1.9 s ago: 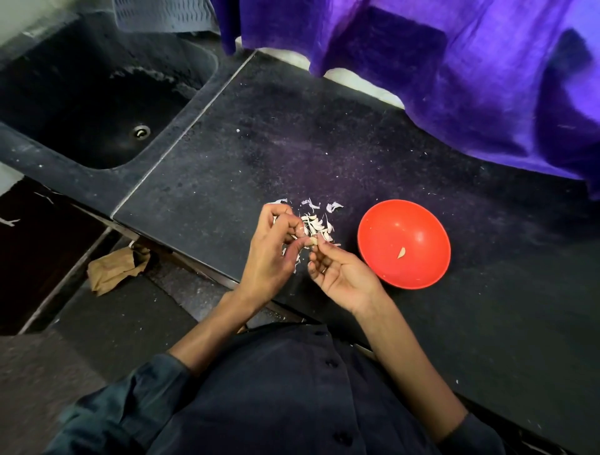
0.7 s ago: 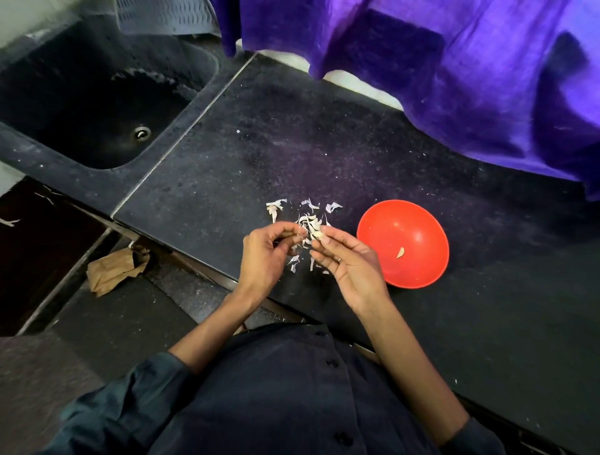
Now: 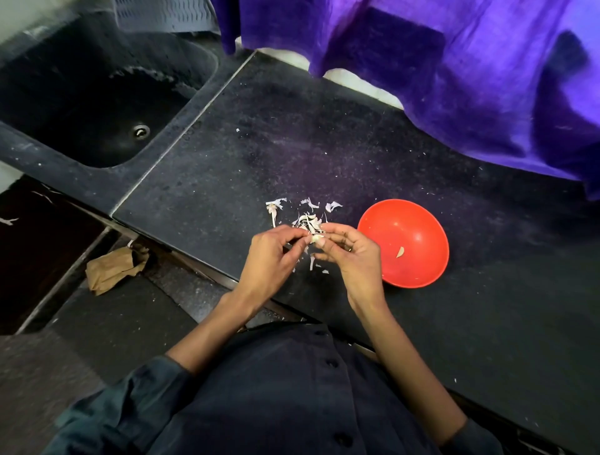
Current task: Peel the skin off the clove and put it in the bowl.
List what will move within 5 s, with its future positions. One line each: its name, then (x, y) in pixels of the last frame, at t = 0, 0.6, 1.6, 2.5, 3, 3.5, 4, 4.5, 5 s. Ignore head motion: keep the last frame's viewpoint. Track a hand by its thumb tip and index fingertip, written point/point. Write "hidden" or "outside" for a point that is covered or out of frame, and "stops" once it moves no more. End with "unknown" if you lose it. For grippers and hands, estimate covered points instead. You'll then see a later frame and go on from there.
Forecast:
pale garlic clove: (316, 238) (317, 239) (312, 241) (313, 238) (309, 246) (307, 245) (322, 238) stops
left hand: (308, 237)/(311, 233) (302, 230)/(306, 223) (310, 237)/(293, 209) (308, 235)/(290, 211) (306, 238)/(290, 215) (297, 238)/(293, 231) (300, 241)/(297, 236) (294, 234)/(287, 230) (307, 243)/(300, 231)
right hand: (319, 241)/(319, 227) (319, 240)/(316, 229) (312, 245)/(319, 227) (319, 241)/(326, 227) (311, 248)/(319, 231) (311, 250)/(322, 236) (320, 244)/(330, 234) (327, 242)/(329, 224) (330, 240)/(325, 229)

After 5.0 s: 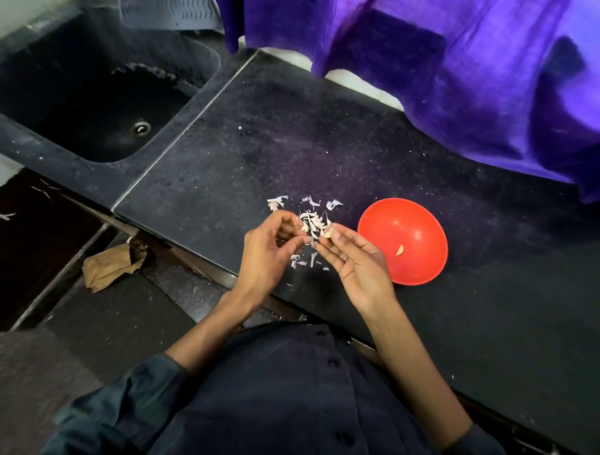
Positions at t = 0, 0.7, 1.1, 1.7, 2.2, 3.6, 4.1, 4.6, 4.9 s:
pale garlic clove: (327, 233) (322, 238) (319, 238) (320, 240) (330, 236) (381, 247) (380, 227) stops
left hand: (309, 238)/(303, 227) (319, 235)/(305, 221) (312, 236)/(291, 227) (298, 224)/(272, 219) (305, 239)/(302, 235) (324, 249)/(342, 242) (306, 243)/(302, 237) (283, 238)/(288, 234) (282, 241)/(288, 234)
right hand: (332, 236)/(327, 225) (328, 235)/(327, 231) (322, 241)/(323, 234) (323, 244)/(329, 228) (334, 239)/(333, 228) (385, 253)/(388, 237) (339, 245)/(332, 231) (317, 228)/(313, 230) (312, 237)/(309, 235)

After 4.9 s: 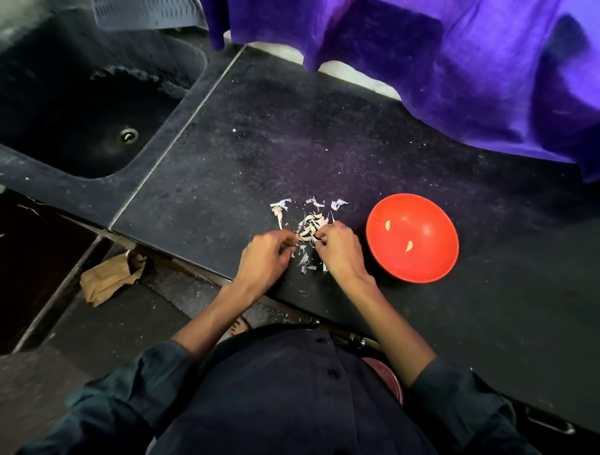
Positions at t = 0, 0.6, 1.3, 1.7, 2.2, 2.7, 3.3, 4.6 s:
small yellowish garlic clove: (316, 237) (317, 250) (320, 247) (320, 247) (330, 244) (329, 239) (326, 241) (322, 245)
left hand: (290, 247)/(296, 239) (312, 244)/(307, 227) (313, 239)/(287, 227) (313, 237)/(298, 225) (311, 234)/(313, 228) (323, 241)/(323, 234) (314, 245)/(320, 238) (314, 244)/(316, 239)
right hand: (319, 240)/(317, 238) (317, 251)/(314, 244) (323, 248)/(322, 243) (320, 247)/(320, 246) (332, 246)/(330, 240) (334, 240)/(331, 235) (330, 244)/(323, 240) (324, 246)/(318, 247)

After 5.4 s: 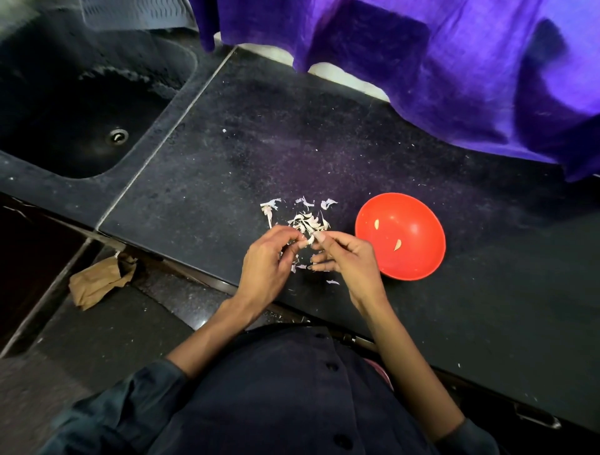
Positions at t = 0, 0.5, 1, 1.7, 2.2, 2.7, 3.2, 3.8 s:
small yellowish garlic clove: (311, 239) (312, 249) (313, 243) (307, 253) (310, 241) (304, 243) (308, 240) (307, 234)
left hand: (303, 241)/(305, 238) (305, 248)/(309, 248) (307, 242)/(311, 243) (306, 254)/(311, 250) (303, 241)/(307, 238) (303, 237)/(304, 241) (304, 235)/(307, 237) (313, 240)/(309, 238)
right hand: (318, 237)/(312, 234) (316, 246)/(310, 240) (319, 241)/(315, 239) (309, 254)/(311, 256) (320, 242)/(321, 237) (312, 245)/(307, 238) (316, 243)/(310, 238) (317, 241)/(310, 235)

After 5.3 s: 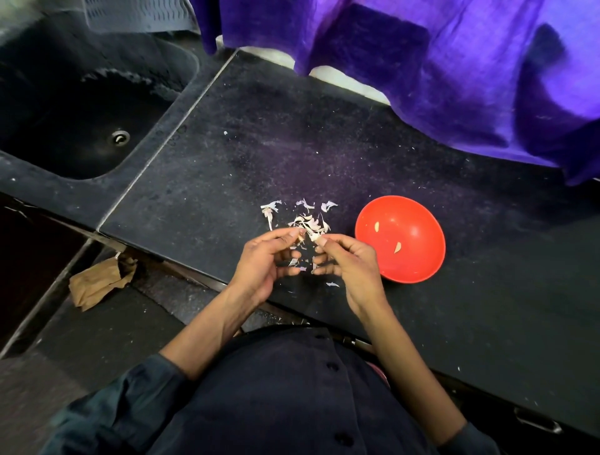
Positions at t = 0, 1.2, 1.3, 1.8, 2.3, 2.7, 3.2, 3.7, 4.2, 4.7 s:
small yellowish garlic clove: (301, 236) (311, 242) (311, 243) (307, 241) (305, 242) (308, 240) (300, 237) (303, 239) (316, 243) (375, 245)
left hand: (297, 235)/(305, 231) (308, 235)/(311, 232) (305, 235)/(310, 234) (300, 232)/(305, 231) (303, 233)/(306, 230) (302, 235)/(312, 234) (296, 234)/(303, 230) (299, 235)/(305, 231) (307, 238)/(313, 235) (339, 241)/(343, 237)
right hand: (319, 240)/(314, 239) (314, 242)/(309, 249) (314, 242)/(308, 250) (311, 242)/(304, 245) (311, 246)/(303, 248) (317, 245)/(304, 242) (315, 248)/(319, 254) (313, 246)/(314, 242) (315, 247)/(325, 230) (373, 247)/(374, 235)

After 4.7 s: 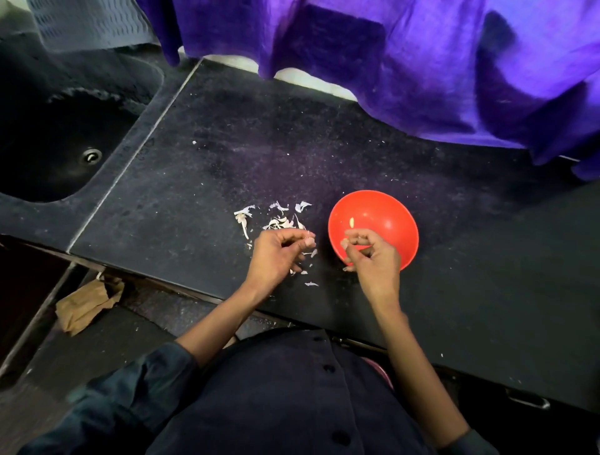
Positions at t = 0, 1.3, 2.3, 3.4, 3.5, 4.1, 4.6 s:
white garlic clove: hidden (276, 232) (272, 250) (277, 251) (278, 250) (284, 243) (286, 243)
left hand: (310, 241)/(313, 236) (247, 252)/(255, 241) (271, 243)/(266, 231) (273, 248)/(253, 238) (272, 245)/(249, 236) (275, 244)/(270, 240) (285, 249)/(286, 241)
right hand: (345, 244)/(344, 231) (276, 232)/(278, 230) (276, 253)/(270, 243) (278, 255)/(273, 245) (280, 252)/(276, 244) (290, 246)/(285, 237) (289, 245)/(287, 240)

